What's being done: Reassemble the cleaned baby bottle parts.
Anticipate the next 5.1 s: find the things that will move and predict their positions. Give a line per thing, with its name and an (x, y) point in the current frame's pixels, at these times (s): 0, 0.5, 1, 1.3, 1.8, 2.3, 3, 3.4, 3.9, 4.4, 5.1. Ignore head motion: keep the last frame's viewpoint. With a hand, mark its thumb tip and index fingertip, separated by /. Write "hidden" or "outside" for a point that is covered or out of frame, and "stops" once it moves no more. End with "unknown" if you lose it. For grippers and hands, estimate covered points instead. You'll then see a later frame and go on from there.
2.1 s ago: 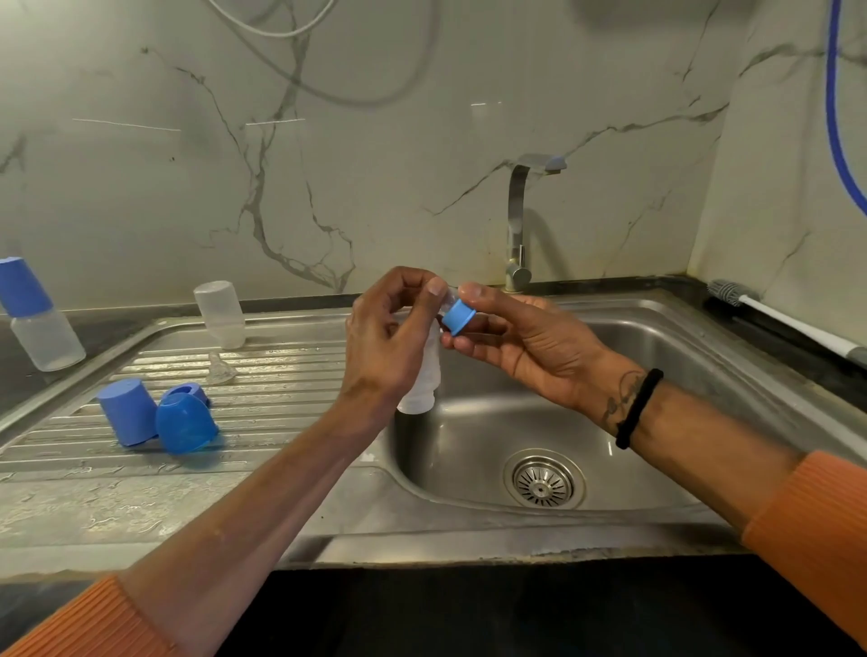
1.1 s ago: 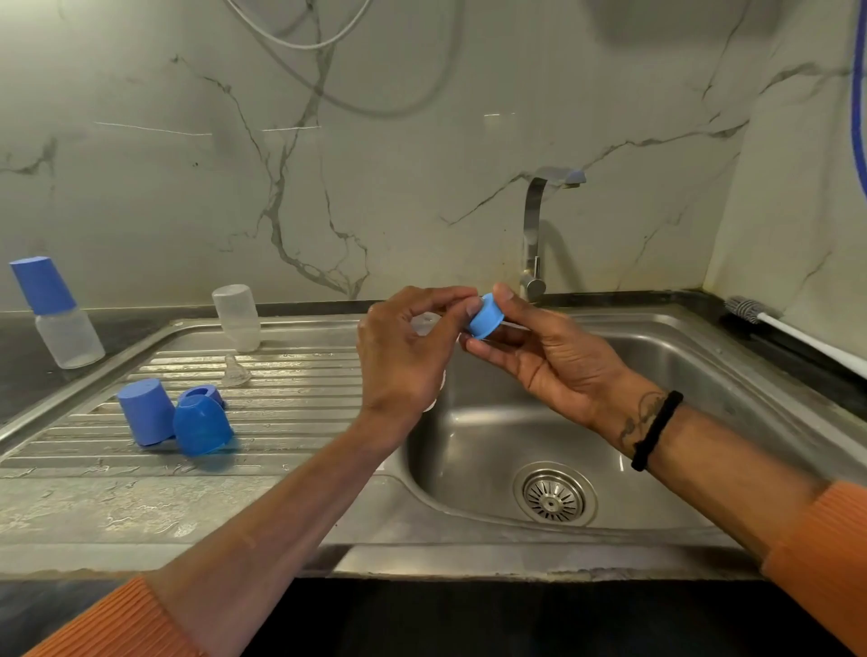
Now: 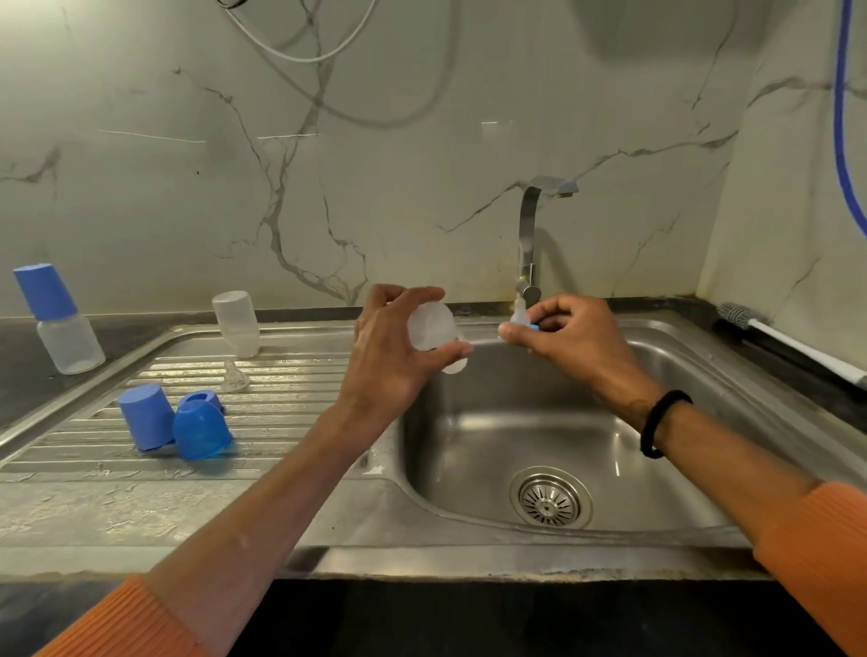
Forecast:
clear baby bottle with cartoon print: (435, 333) (445, 330) (446, 332) (447, 331) (446, 346) (441, 361) (442, 347) (435, 353) (440, 360) (436, 362) (444, 365)
sky-blue collar ring with teat: (523, 324) (493, 328) (489, 328) (490, 326) (477, 338) (465, 352) (464, 326) (458, 345) (469, 358) (463, 356) (470, 361)
left hand: (472, 348)/(443, 294) (442, 303)/(427, 318) (446, 309)/(431, 316) (448, 311)/(432, 314) (483, 366)/(469, 301) (481, 370)/(457, 336) (483, 340)/(459, 324) (481, 372)/(451, 325) (485, 392)/(457, 335) (483, 397)/(453, 345) (483, 393)/(457, 350)
right hand: (501, 331)/(524, 322) (503, 326)/(500, 312) (496, 340)/(493, 310) (497, 336)/(496, 310) (487, 344)/(484, 321) (483, 350)/(474, 342) (485, 317)/(482, 313) (471, 362)/(467, 322) (468, 334)/(479, 360) (463, 376)/(467, 341) (459, 380)/(476, 356)

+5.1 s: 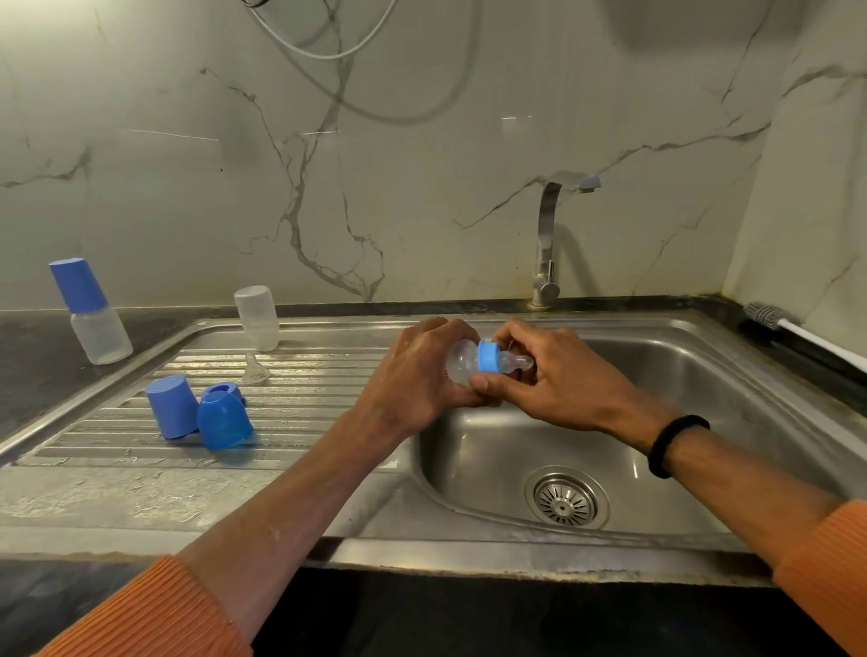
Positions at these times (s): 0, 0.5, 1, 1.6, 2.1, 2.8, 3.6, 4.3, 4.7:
clear baby bottle with cartoon print: (461, 362) (471, 363) (467, 354) (444, 349) (189, 376) (73, 440) (200, 377) (444, 349) (446, 352)
sky-blue collar ring with teat: (488, 358) (495, 351) (492, 339) (461, 328) (188, 339) (23, 390) (168, 319) (471, 347) (476, 355)
translucent blue dome cap: (224, 421) (224, 421) (224, 421) (224, 421) (221, 421) (217, 422) (337, 319) (582, 381) (575, 364)
left hand: (500, 390)/(474, 347) (519, 373)/(501, 332) (512, 361)/(499, 326) (486, 343)/(467, 322) (220, 331)/(221, 345) (26, 419)/(54, 395) (186, 355)/(204, 343) (464, 367)/(447, 321) (471, 374)/(448, 329)
right hand: (477, 377)/(493, 353) (509, 310)/(503, 347) (504, 306)/(505, 333) (484, 332)/(479, 307) (292, 341)/(303, 356) (200, 417)/(218, 385) (340, 309)/(360, 298) (578, 378)/(589, 370) (565, 361)/(587, 353)

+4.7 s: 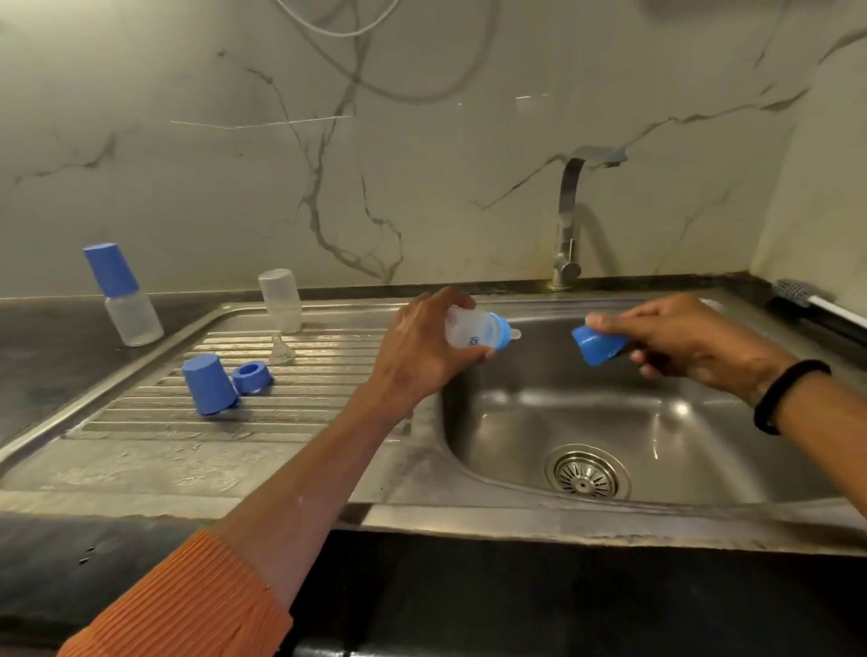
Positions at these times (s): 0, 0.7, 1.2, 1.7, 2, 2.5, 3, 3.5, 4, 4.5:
clear baby bottle with cartoon print: (470, 329) (476, 325) (482, 336) (483, 338) (483, 338) (501, 361) (383, 316) (96, 328) (98, 342) (97, 341)
sky-blue collar ring with teat: (500, 332) (520, 320) (527, 334) (527, 337) (526, 337) (519, 323) (370, 268) (72, 287) (78, 311) (77, 309)
translucent blue dome cap: (599, 341) (571, 314) (551, 331) (549, 335) (548, 333) (532, 305) (366, 253) (59, 264) (67, 295) (67, 293)
left hand: (495, 351)/(471, 307) (508, 343)/(485, 307) (520, 354)/(495, 322) (523, 353)/(494, 326) (521, 352)/(494, 322) (530, 350)/(519, 351) (357, 281)/(374, 307) (61, 321)/(56, 309) (79, 333)/(60, 324) (55, 333)/(31, 326)
right hand: (589, 338)/(610, 331) (589, 316)/(573, 304) (567, 346)/(553, 310) (563, 351)/(549, 314) (566, 348)/(550, 313) (557, 315)/(554, 298) (394, 275)/(402, 281) (67, 311)/(79, 303) (91, 341)/(71, 328) (110, 315)/(111, 291)

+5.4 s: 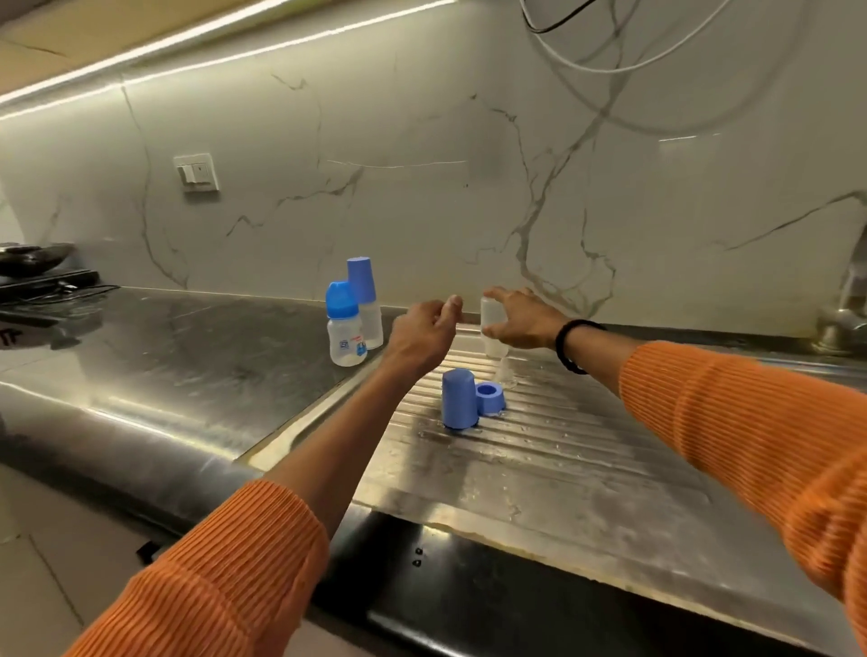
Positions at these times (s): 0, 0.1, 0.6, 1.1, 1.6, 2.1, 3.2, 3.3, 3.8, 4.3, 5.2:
plain frosted baby bottle: (494, 324) (495, 323) (683, 332) outside outside (712, 349) (631, 326) (699, 335) (711, 360) (599, 374) (505, 328)
periwinkle collar ring: (489, 398) (489, 398) (489, 398) (489, 398) (489, 398) (489, 398) (762, 355) (844, 342) outside (665, 344) (515, 271)
clear silicone teat: (505, 370) (505, 370) (505, 370) (505, 370) (505, 370) (505, 370) (505, 370) (505, 370) (505, 370) (505, 370) (681, 354)
left hand: (458, 293)/(459, 322) (458, 287)/(460, 317) (653, 310)/(640, 324) (856, 397)/(829, 408) outside/(847, 407) (758, 372)/(691, 331) (682, 335)/(614, 311) (752, 330)/(698, 319) (786, 371)/(727, 315) (699, 342)/(648, 332) (545, 262)/(504, 271)
right hand: (482, 330)/(485, 291) (480, 323)/(488, 294) (688, 306)/(711, 267) outside outside (763, 322)/(753, 299) (783, 358)/(769, 342) outside/(840, 338) outside (653, 372)/(678, 307) (511, 370)/(512, 369)

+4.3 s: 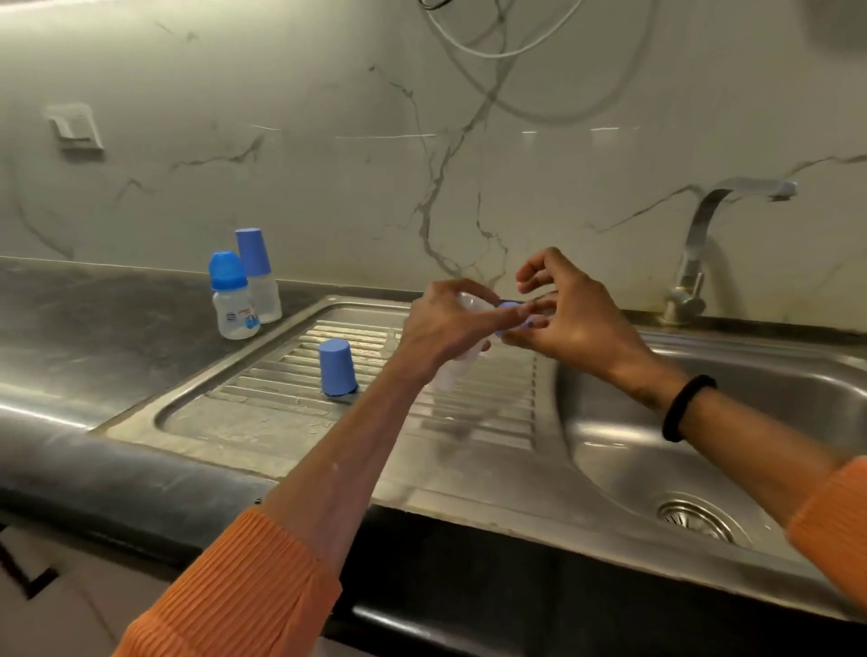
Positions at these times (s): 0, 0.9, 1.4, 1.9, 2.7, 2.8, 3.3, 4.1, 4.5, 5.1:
plain frosted baby bottle: (461, 341) (377, 299) (510, 321) (623, 371) (623, 380) (620, 377) (623, 379) (638, 386) (632, 394) (623, 383)
periwinkle collar ring: (511, 313) (386, 245) (546, 286) (674, 325) (671, 338) (665, 334) (666, 337) (678, 337) (680, 344) (669, 358)
clear silicone teat: (392, 344) (527, 324) (641, 307) (725, 404) (708, 356) (697, 355) (686, 341) hidden hidden hidden
left hand: (528, 310)/(496, 302) (404, 236)/(373, 244) (571, 280)/(531, 283) (710, 336)/(671, 319) (696, 345)/(669, 334) (693, 340)/(665, 331) (691, 331)/(661, 336) (694, 309)/(684, 346) (690, 330)/(664, 346) (683, 340)/(669, 352)
right hand: (497, 338)/(519, 280) (394, 340)/(392, 339) (656, 290)/(641, 291) (733, 411)/(734, 414) (707, 377)/(722, 349) (702, 381)/(709, 344) (691, 357)/(701, 328) (705, 328)/(710, 329) (714, 339)/(697, 335) (698, 328)/(674, 347)

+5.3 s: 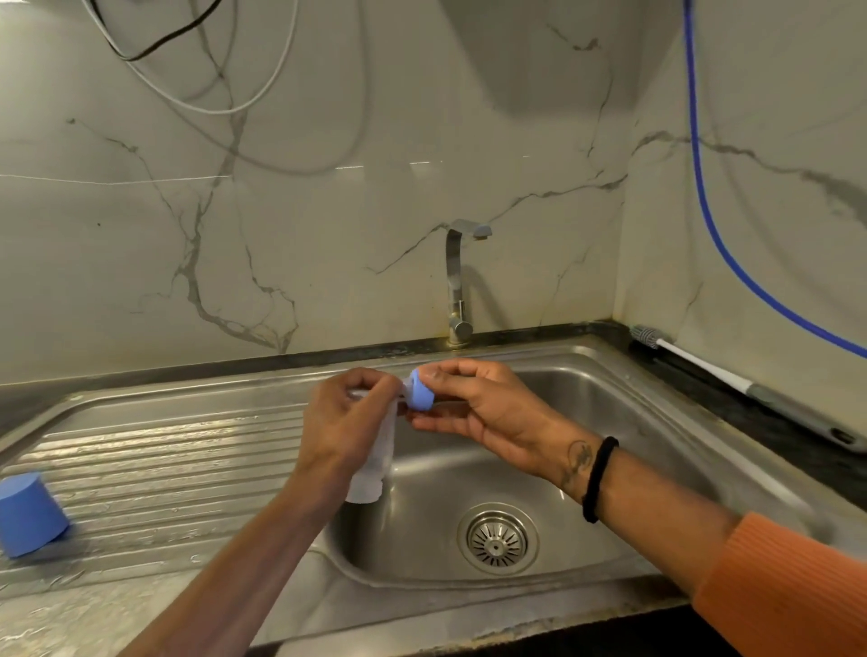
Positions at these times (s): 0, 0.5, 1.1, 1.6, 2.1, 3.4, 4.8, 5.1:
plain frosted baby bottle: (373, 450) (370, 447) (365, 440) (371, 394) (370, 437) (381, 378) (382, 378) (390, 379)
periwinkle collar ring: (420, 389) (428, 376) (423, 386) (412, 364) (421, 371) (455, 386) (430, 375) (439, 377)
clear silicone teat: (405, 389) (407, 370) (405, 381) (395, 358) (403, 363) hidden (459, 377) (460, 378)
left hand: (402, 379)/(404, 390) (419, 369)/(411, 373) (406, 369)/(387, 389) (387, 349)/(378, 359) (401, 352)/(391, 367) (374, 360)/(345, 348) (368, 362)/(362, 370) (375, 362)/(371, 366)
right hand: (421, 375)/(412, 377) (437, 360)/(416, 369) (427, 367)/(403, 377) (419, 351)/(404, 350) (431, 353)/(412, 359) (452, 400)/(452, 367) (430, 398)/(437, 352) (448, 345)/(443, 394)

